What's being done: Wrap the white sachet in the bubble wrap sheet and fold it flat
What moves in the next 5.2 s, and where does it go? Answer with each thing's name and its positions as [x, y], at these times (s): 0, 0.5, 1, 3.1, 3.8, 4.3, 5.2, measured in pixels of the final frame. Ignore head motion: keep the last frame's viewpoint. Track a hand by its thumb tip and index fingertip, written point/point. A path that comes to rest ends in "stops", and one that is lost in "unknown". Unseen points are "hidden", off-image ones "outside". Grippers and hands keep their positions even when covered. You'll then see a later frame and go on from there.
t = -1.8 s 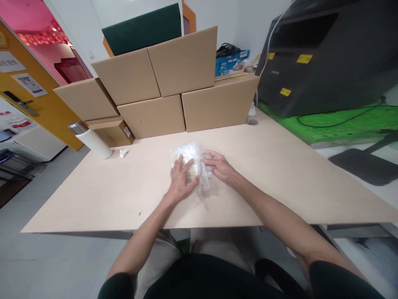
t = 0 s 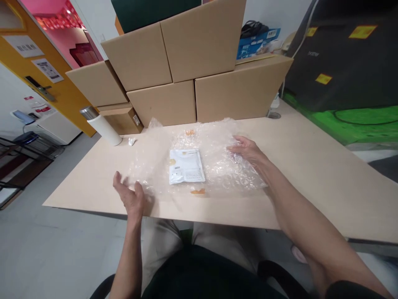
clear bubble wrap sheet: [196, 161] [198, 162] [201, 164] [210, 152] [216, 146] [226, 181] [196, 167]
white sachet with yellow print: [187, 165] [189, 167] [157, 172] [191, 160] [212, 146] [219, 171] [194, 158]
left hand: [139, 180]/[123, 171] [173, 174]/[173, 182] [142, 182]/[142, 190] [183, 159]/[178, 149] [233, 164]/[233, 152] [197, 145]/[204, 142] [191, 166]/[187, 149]
right hand: [227, 148]/[230, 138] [228, 150]/[232, 141] [229, 151]/[234, 143] [194, 155]/[191, 158] [224, 140]/[227, 143] unknown

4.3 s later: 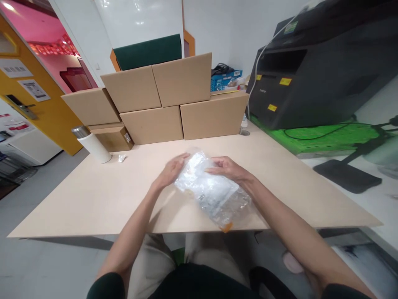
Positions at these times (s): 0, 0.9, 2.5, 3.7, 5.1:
clear bubble wrap sheet: [211, 189] [185, 179] [187, 174] [182, 174] [187, 172]
white sachet with yellow print: [205, 182] [182, 171] [184, 171] hidden [166, 176]
left hand: [185, 158]/[191, 156] [181, 179]/[177, 163] [193, 190]/[196, 192] [157, 189]/[160, 187] [172, 191]/[171, 187]

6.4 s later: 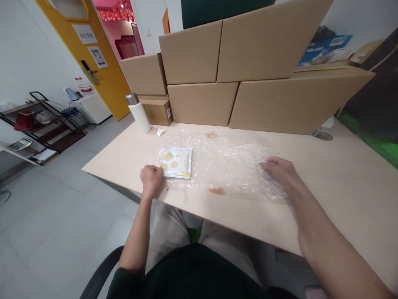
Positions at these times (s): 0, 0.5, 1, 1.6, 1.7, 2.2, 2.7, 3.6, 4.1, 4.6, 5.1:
clear bubble wrap sheet: [218, 164] [210, 164] [215, 162] [219, 160] [220, 159] [232, 150] [234, 151] [224, 168] [220, 168] stops
white sachet with yellow print: [176, 163] [172, 163] [180, 160] [197, 160] [197, 160] [230, 156] [233, 154] [223, 163] [220, 159] stops
left hand: [159, 168]/[160, 173] [157, 169]/[157, 172] [177, 155]/[179, 156] [195, 166]/[192, 158] [188, 162]/[181, 155] [238, 160]/[241, 148] [246, 172]/[249, 160] [207, 151]/[216, 150] [212, 161]/[211, 147] [210, 177]/[211, 149] [210, 175]/[209, 147]
right hand: [259, 164]/[264, 165] [197, 165]/[194, 159] [185, 156]/[179, 164] [200, 161]/[200, 169] [198, 159]/[200, 169] [240, 156]/[235, 159] [237, 148]/[243, 149] [230, 149]/[231, 151] [222, 163]/[226, 148] [222, 178]/[227, 150] [224, 175]/[230, 149]

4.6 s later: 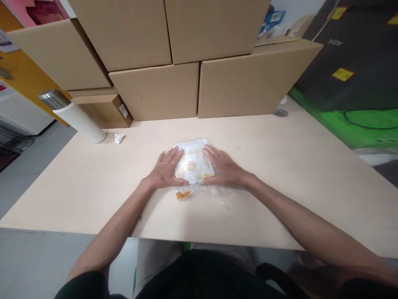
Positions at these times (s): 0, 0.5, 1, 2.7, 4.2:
clear bubble wrap sheet: [196, 169] [195, 170] [198, 165] [196, 173] [182, 173]
white sachet with yellow print: [193, 163] [193, 164] [193, 162] [168, 171] [174, 170]
left hand: [188, 186]/[183, 151] [188, 183]/[180, 151] [204, 191]/[202, 164] [147, 183]/[138, 175] [155, 183]/[154, 189]
right hand: [201, 184]/[200, 149] [202, 181]/[203, 148] [213, 159]/[213, 150] [217, 168]/[219, 165] [217, 170]/[219, 165]

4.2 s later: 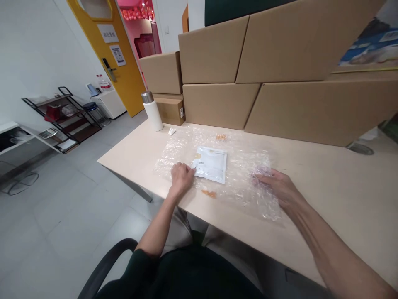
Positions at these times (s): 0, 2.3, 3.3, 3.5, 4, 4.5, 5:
clear bubble wrap sheet: [218, 169] [213, 167] [212, 167] [216, 167] [221, 163] [224, 163] [240, 161]
white sachet with yellow print: [211, 164] [175, 159] [172, 152] [179, 154] [201, 161] [201, 156] [235, 161]
left hand: [192, 168]/[190, 173] [160, 162]/[159, 156] [165, 157]/[164, 147] [178, 151]/[178, 145] [216, 173]/[214, 170] [193, 155]/[185, 147] [254, 180]/[253, 171]
right hand: [254, 176]/[257, 173] [183, 168]/[184, 165] [174, 161]/[174, 159] [182, 151]/[177, 153] [214, 160]/[212, 156] [208, 150]/[202, 154] [257, 166]/[256, 163]

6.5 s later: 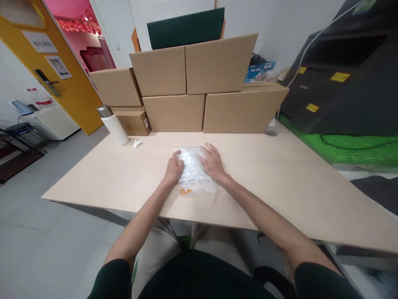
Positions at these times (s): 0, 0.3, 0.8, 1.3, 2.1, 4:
left hand: [182, 160]/[178, 150] [188, 170]/[183, 154] [188, 182]/[183, 155] [190, 178]/[184, 151] [179, 157]/[176, 160] unknown
right hand: [199, 156]/[199, 148] [195, 173]/[196, 152] [198, 182]/[197, 153] [197, 181]/[195, 152] [202, 155]/[206, 158] [208, 155]/[208, 153]

